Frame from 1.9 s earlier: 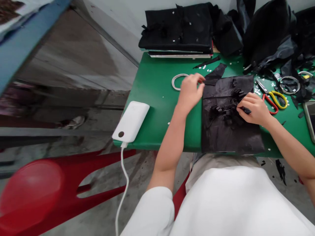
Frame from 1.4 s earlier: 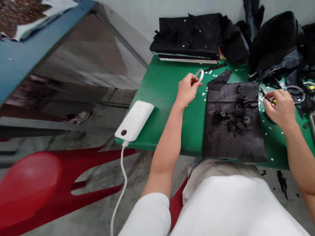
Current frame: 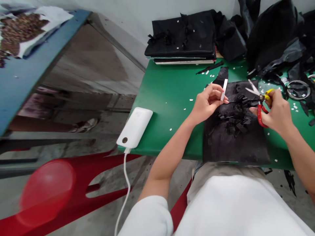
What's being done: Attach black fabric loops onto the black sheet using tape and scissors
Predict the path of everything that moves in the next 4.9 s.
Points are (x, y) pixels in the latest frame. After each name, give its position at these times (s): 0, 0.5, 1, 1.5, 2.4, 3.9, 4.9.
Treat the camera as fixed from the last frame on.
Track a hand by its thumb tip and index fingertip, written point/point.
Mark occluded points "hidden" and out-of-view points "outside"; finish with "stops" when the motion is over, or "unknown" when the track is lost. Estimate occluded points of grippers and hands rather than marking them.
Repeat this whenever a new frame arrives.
white tape roll: (224, 90) (229, 93) (229, 94) (229, 95) (229, 95) hidden (196, 95)
red and yellow scissors: (262, 100) (250, 105) (249, 105) (250, 105) (250, 105) (271, 103) (270, 105)
small white tape piece: hidden hidden hidden hidden hidden (211, 89) (231, 107)
left hand: (224, 102)/(222, 93) (227, 106)/(227, 98) (227, 106)/(226, 102) (229, 106)/(228, 102) (226, 106)/(229, 101) (211, 92)/(210, 89) (232, 109)/(229, 107)
right hand: (251, 107)/(266, 99) (244, 110)/(254, 103) (243, 110)/(253, 103) (246, 109)/(254, 103) (248, 108)/(254, 104) (269, 106)/(277, 104) (241, 115)/(242, 117)

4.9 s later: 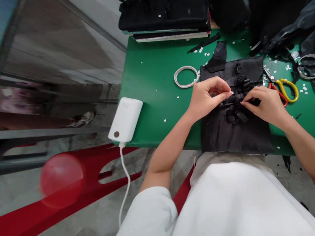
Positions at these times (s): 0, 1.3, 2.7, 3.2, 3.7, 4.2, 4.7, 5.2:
small black fabric loop: (241, 102) (243, 101) (238, 105) (238, 107) (245, 99) (242, 89) (242, 94) (241, 95)
small white tape piece: (231, 92) (239, 99) (237, 102) hidden hidden hidden (242, 91) (242, 92)
left hand: (232, 95)/(228, 93) (240, 101)/(237, 95) (238, 101)/(234, 99) (244, 102)/(239, 105) (253, 98)/(246, 104) (251, 88)/(237, 96) (244, 93)/(238, 101) (246, 91)/(237, 102)
right hand: (242, 101)/(244, 104) (243, 99)/(244, 103) (239, 104)/(241, 111) (238, 105)/(241, 109) (246, 94)/(246, 100) (242, 85)/(249, 92) (243, 93)/(247, 96) (242, 97)/(244, 99)

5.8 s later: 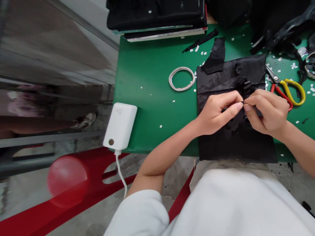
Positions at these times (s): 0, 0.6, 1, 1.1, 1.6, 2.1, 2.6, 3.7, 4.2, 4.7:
small black fabric loop: (244, 105) (244, 107) (243, 110) (242, 110) (243, 104) (245, 104) (242, 105) (242, 105) (242, 106) (244, 97)
left hand: (250, 105)/(237, 114) (249, 106)/(239, 115) (250, 106)/(239, 114) (250, 104)/(239, 112) (245, 99)/(238, 104) (244, 105)/(242, 108) (240, 105)/(238, 110) (241, 104)/(239, 112) (241, 103)/(238, 112) (234, 93)/(231, 94)
right hand: (243, 105)/(244, 111) (245, 106)/(244, 113) (243, 105)/(248, 113) (244, 103)/(249, 112) (242, 104)/(246, 111) (244, 105)/(249, 111) (243, 106)/(244, 113) (244, 106)/(246, 114) (244, 107)/(247, 113) (247, 97)/(249, 105)

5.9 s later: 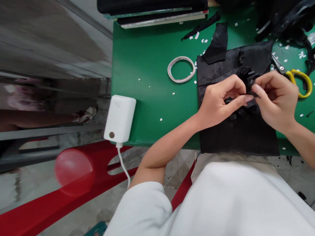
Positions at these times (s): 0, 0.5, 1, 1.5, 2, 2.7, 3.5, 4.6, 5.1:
white tape roll: (181, 69) (181, 69) (181, 69) (181, 69) (181, 69) (181, 69) (181, 69) hidden (183, 53)
red and yellow scissors: (288, 75) (288, 75) (288, 75) (288, 75) (288, 75) (288, 75) (288, 75) (284, 76) (293, 66)
small black fabric loop: (251, 92) (249, 91) (248, 89) (247, 90) (245, 90) (247, 95) (246, 89) hidden hidden
left hand: (257, 101)/(243, 100) (249, 92)/(241, 100) (251, 93)/(239, 102) (250, 90)/(238, 102) (243, 92)/(235, 103) (243, 97)/(233, 106) (247, 86)/(237, 91) (201, 70)/(197, 66) (196, 60)/(188, 62)
right hand: (250, 85)/(255, 95) (248, 89)/(251, 95) (248, 89)/(252, 97) (248, 91)/(249, 97) (247, 94)/(247, 98) (246, 97)/(247, 102) (250, 81)/(249, 93) (280, 86)/(296, 70) (288, 79)/(311, 60)

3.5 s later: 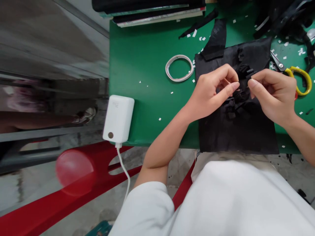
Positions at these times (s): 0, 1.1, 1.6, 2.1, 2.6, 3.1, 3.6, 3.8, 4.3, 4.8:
white tape roll: (179, 68) hidden (180, 51) (209, 47) (215, 53) (221, 60) (225, 61) (226, 60) (226, 60) (205, 46)
red and yellow scissors: (287, 73) (283, 74) (292, 63) (272, 57) (258, 70) (254, 74) (253, 74) (253, 74) (254, 74) (270, 60)
left hand: (246, 83)/(235, 89) (199, 68)/(195, 64) (194, 58)/(185, 60) (218, 59)/(208, 35) (225, 64)/(218, 49) (229, 69)/(226, 56) (232, 75)/(230, 61) (232, 75)/(230, 62) (231, 76)/(229, 65) (216, 64)/(215, 57)
right hand: (248, 79)/(247, 91) (279, 84)/(296, 67) (287, 77)/(310, 56) (265, 73)/(275, 61) (249, 84)/(266, 73) (244, 87)/(259, 71) (248, 84)/(255, 73) (248, 84)/(255, 75) (258, 80)/(261, 78) (263, 73)/(276, 61)

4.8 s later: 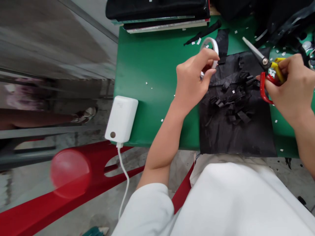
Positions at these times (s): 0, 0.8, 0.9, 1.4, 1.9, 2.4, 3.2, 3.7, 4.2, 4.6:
white tape roll: (210, 55) (201, 73) stops
red and yellow scissors: (268, 68) (265, 75) stops
small black fabric loop: hidden hidden hidden (240, 91) (242, 92) (243, 89) (247, 100) (247, 101) (245, 98) (245, 96)
small white tape piece: hidden hidden hidden (232, 77) (238, 83) (240, 85) (244, 92) stops
left hand: (219, 71)/(218, 64) (228, 74)/(227, 78) (228, 75)/(227, 78) (236, 81)/(233, 78) (243, 92)/(239, 83) (242, 88)/(241, 86) (249, 92)/(241, 92) (250, 91)/(241, 93) (249, 92)/(241, 91) (252, 97)/(241, 97)
right hand: (262, 79)/(273, 69) (243, 93)/(242, 88) (239, 96)/(240, 92) (245, 92)/(250, 97) (238, 101)/(243, 95) (239, 93)/(246, 95) (243, 94)/(247, 94) stops

